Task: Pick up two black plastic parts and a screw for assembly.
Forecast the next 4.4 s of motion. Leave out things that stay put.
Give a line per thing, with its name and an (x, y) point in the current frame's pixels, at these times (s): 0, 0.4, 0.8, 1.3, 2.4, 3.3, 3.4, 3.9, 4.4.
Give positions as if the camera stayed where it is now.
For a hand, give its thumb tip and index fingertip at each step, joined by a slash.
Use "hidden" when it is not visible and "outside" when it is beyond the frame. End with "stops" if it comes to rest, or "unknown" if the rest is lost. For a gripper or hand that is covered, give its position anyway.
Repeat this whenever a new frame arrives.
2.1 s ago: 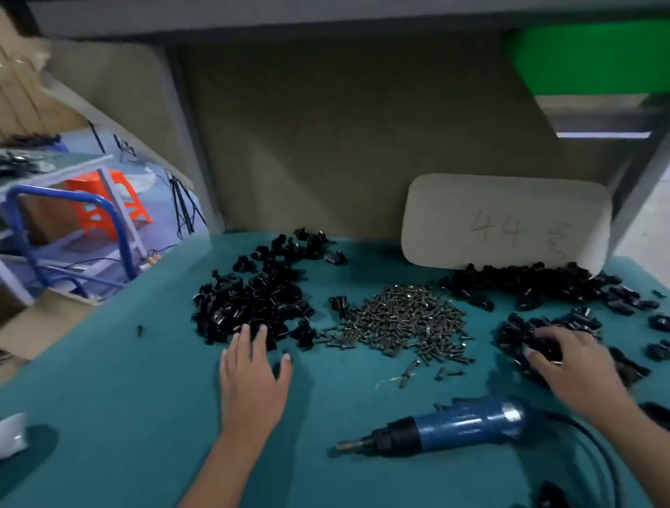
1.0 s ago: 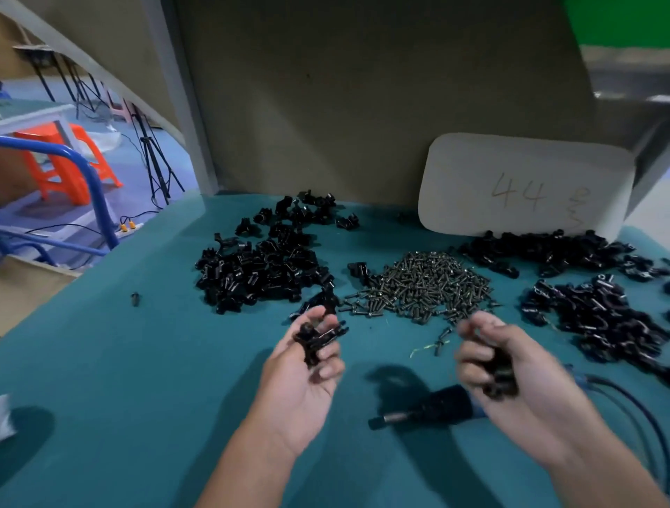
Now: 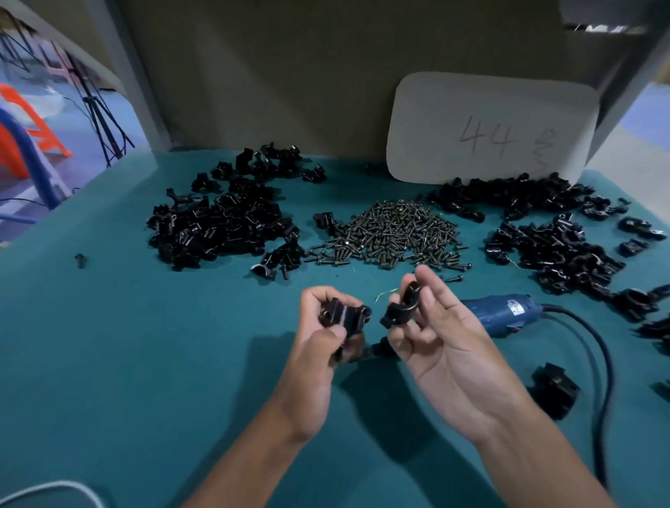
black plastic bracket body: (343, 316) (347, 309) (347, 313) (363, 314) (360, 326) (355, 323) (354, 324) (348, 319) (349, 318)
curved black plastic clamp: (402, 306) (404, 293) (406, 309) (412, 308) (408, 299) (385, 308) (384, 305) (376, 306) (379, 302)
left hand: (348, 330)/(354, 313) (368, 311)/(366, 283) (370, 316)/(367, 286) (367, 310)/(368, 284) (394, 326)/(385, 303) (385, 318)/(381, 290) (385, 318)/(384, 293) (380, 313)/(375, 296) (369, 306)/(375, 288)
right hand: (422, 290)/(408, 266) (417, 305)/(406, 267) (413, 298)/(397, 269) (424, 295)/(403, 277) (397, 315)/(398, 279) (388, 322)/(374, 280) (389, 323)/(385, 280) (384, 333)/(383, 294) (392, 319)/(390, 288)

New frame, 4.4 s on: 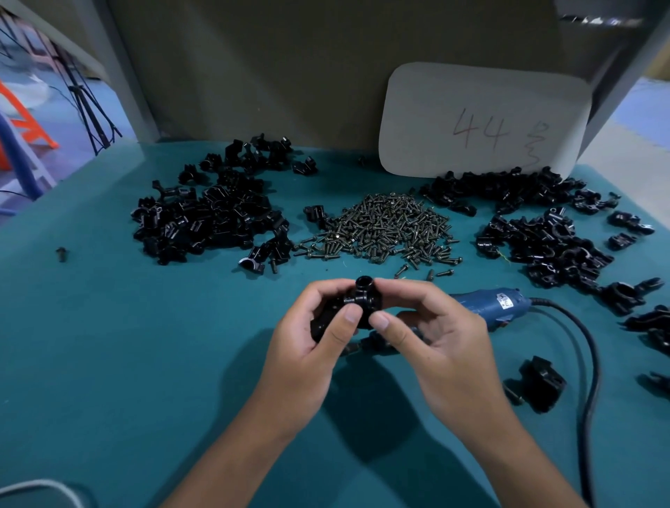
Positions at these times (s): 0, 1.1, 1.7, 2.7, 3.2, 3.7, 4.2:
black plastic bracket body: (334, 313) (309, 297) (304, 292) (306, 294) (316, 302) (327, 308) (330, 309)
curved black plastic clamp: (364, 297) (334, 285) (327, 280) (330, 282) (341, 288) (353, 295) (357, 298)
left hand: (355, 301)/(361, 283) (326, 290)/(330, 276) (323, 285)/(324, 269) (325, 287)/(328, 272) (337, 294)/(336, 276) (350, 305)/(350, 285) (353, 307)/(355, 290)
right hand: (378, 315)/(376, 283) (381, 242)/(383, 239) (375, 256)/(381, 252) (405, 246)/(386, 240) (369, 291)/(364, 285) (371, 296)/(371, 292) (370, 297)/(368, 296)

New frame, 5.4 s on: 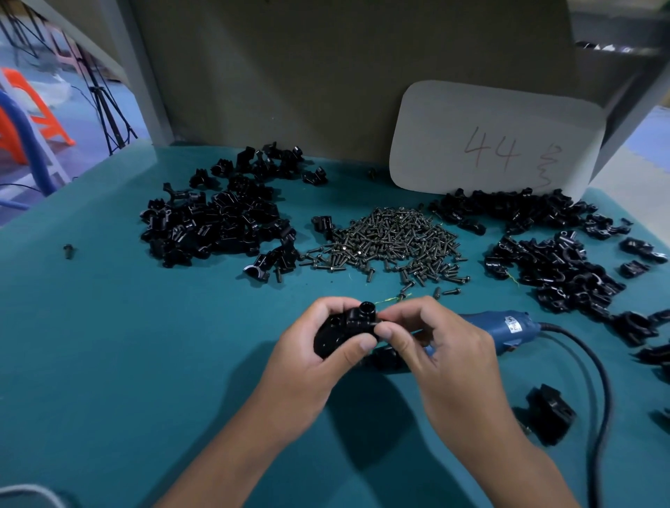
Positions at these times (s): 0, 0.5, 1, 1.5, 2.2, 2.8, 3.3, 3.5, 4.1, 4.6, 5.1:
curved black plastic clamp: (365, 319) (368, 322) (371, 323) (376, 329) (372, 326) (373, 330) (370, 330) (369, 327) stops
left hand: (370, 335)/(365, 310) (372, 338)/(364, 314) (374, 342)/(367, 319) (382, 346)/(377, 321) (373, 339)/(371, 325) (389, 358)/(370, 317) (382, 360)/(366, 321) (381, 357)/(365, 318) (380, 358)/(366, 320) (379, 352)/(362, 312) (382, 353)/(363, 315)
right hand: (381, 324)/(378, 324) (386, 326)/(381, 337) (391, 311)/(396, 346) (393, 325)/(404, 359) (387, 320)/(391, 343) (382, 330)/(392, 357) (380, 333)/(387, 335) (381, 328)/(385, 350) (383, 331)/(386, 335) (373, 338)/(380, 324) (382, 319)/(381, 332)

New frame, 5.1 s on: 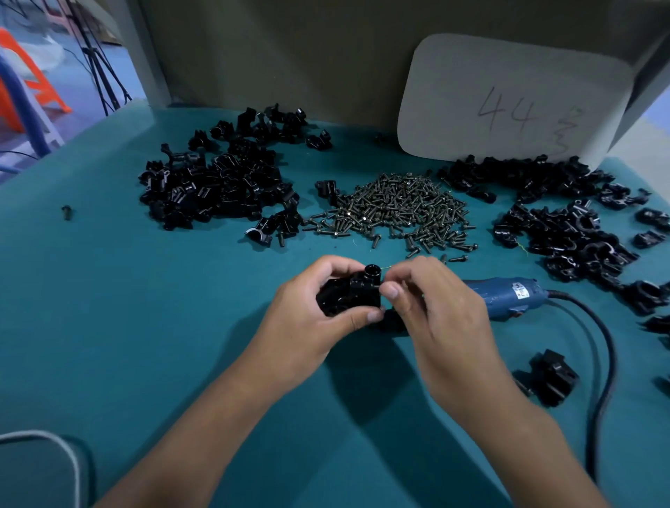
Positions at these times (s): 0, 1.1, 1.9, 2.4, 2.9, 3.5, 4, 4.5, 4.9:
black plastic bracket body: (340, 293) (337, 291) (348, 298) (348, 297) (317, 261) (322, 260) (330, 274) (335, 284) (338, 285)
curved black plastic clamp: (371, 286) (369, 283) (378, 289) (377, 288) (336, 252) (344, 254) (357, 266) (363, 274) (367, 274)
small metal screw: hidden hidden hidden hidden hidden (365, 258) (374, 273) hidden hidden
left hand: (386, 312)/(368, 274) (380, 309)/(369, 275) (386, 316)/(377, 282) (386, 313)/(376, 283) (339, 263)/(344, 250) (355, 278)/(356, 249) (365, 285)/(367, 268) (365, 299)/(367, 276) (366, 301)/(371, 277)
right hand: (387, 278)/(386, 292) (385, 285)/(376, 297) (394, 275)/(401, 315) (392, 288)/(410, 318) (393, 255)/(414, 258) (376, 256)/(372, 247) (375, 272)/(381, 279) (379, 285)/(402, 308) (395, 278)/(404, 294)

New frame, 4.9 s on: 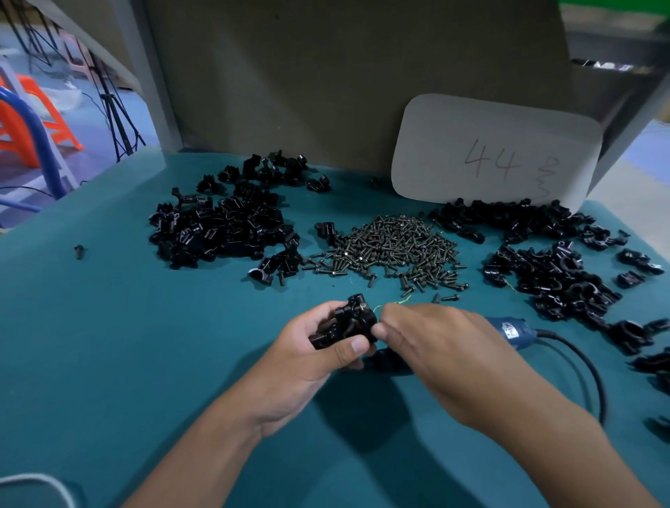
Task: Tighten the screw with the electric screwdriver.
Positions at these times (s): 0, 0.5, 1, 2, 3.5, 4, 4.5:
black plastic bracket body: (336, 327) (301, 300) (305, 305) (347, 341) (351, 353) stops
curved black plastic clamp: (363, 316) (321, 290) (324, 296) (371, 336) (376, 350) (371, 345) (371, 342)
small metal screw: hidden hidden hidden (371, 325) (374, 338) stops
small metal screw: hidden hidden hidden (383, 351) (387, 369) (386, 366) (386, 363)
blue electric screwdriver: (498, 333) (498, 333) (446, 356) (569, 295) (539, 324) (532, 323) (527, 324)
left hand: (363, 343)/(367, 319) (338, 302)/(321, 283) (335, 311)/(318, 285) (373, 359)/(370, 330) (379, 370)/(373, 357) (381, 362)/(371, 348) (377, 358)/(367, 350)
right hand: (388, 323)/(397, 337) (489, 327)/(479, 382) (444, 322)/(454, 336) (558, 253)/(589, 245) (554, 279)/(586, 271) (553, 282)/(581, 274) (542, 278)/(565, 276)

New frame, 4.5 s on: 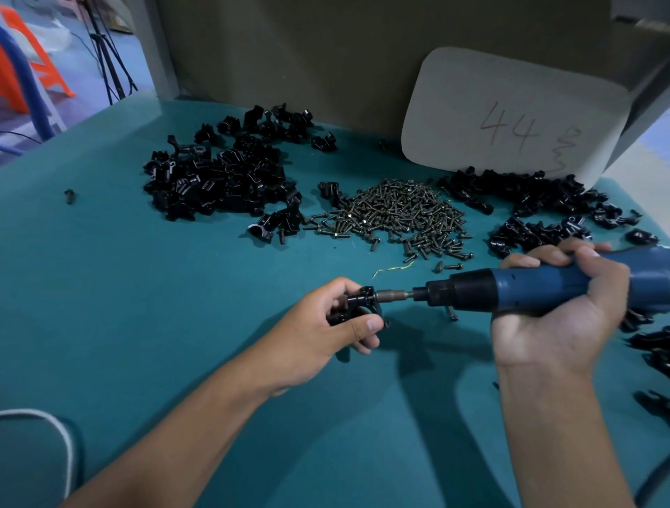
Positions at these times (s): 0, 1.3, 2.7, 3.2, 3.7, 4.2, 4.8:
black plastic bracket body: (351, 308) (353, 316) (349, 312) (356, 311) (361, 317) (356, 327) (336, 272)
curved black plastic clamp: (372, 303) (376, 314) (375, 312) (374, 311) (376, 317) (375, 324) (353, 278)
blue electric screwdriver: (542, 286) (536, 281) (553, 296) (548, 295) (552, 296) (557, 297) (485, 316)
left hand: (377, 318)/(367, 310) (384, 326)/(376, 322) (375, 333)/(384, 314) (370, 301)/(377, 310) (371, 302)/(387, 314) (371, 304)/(391, 327) (335, 271)/(352, 267)
right hand: (557, 244)/(583, 243) (555, 244)/(588, 230) (568, 254)/(602, 241) (564, 255)/(599, 242) (576, 254)/(618, 235) (593, 255)/(627, 235) (489, 275)/(486, 286)

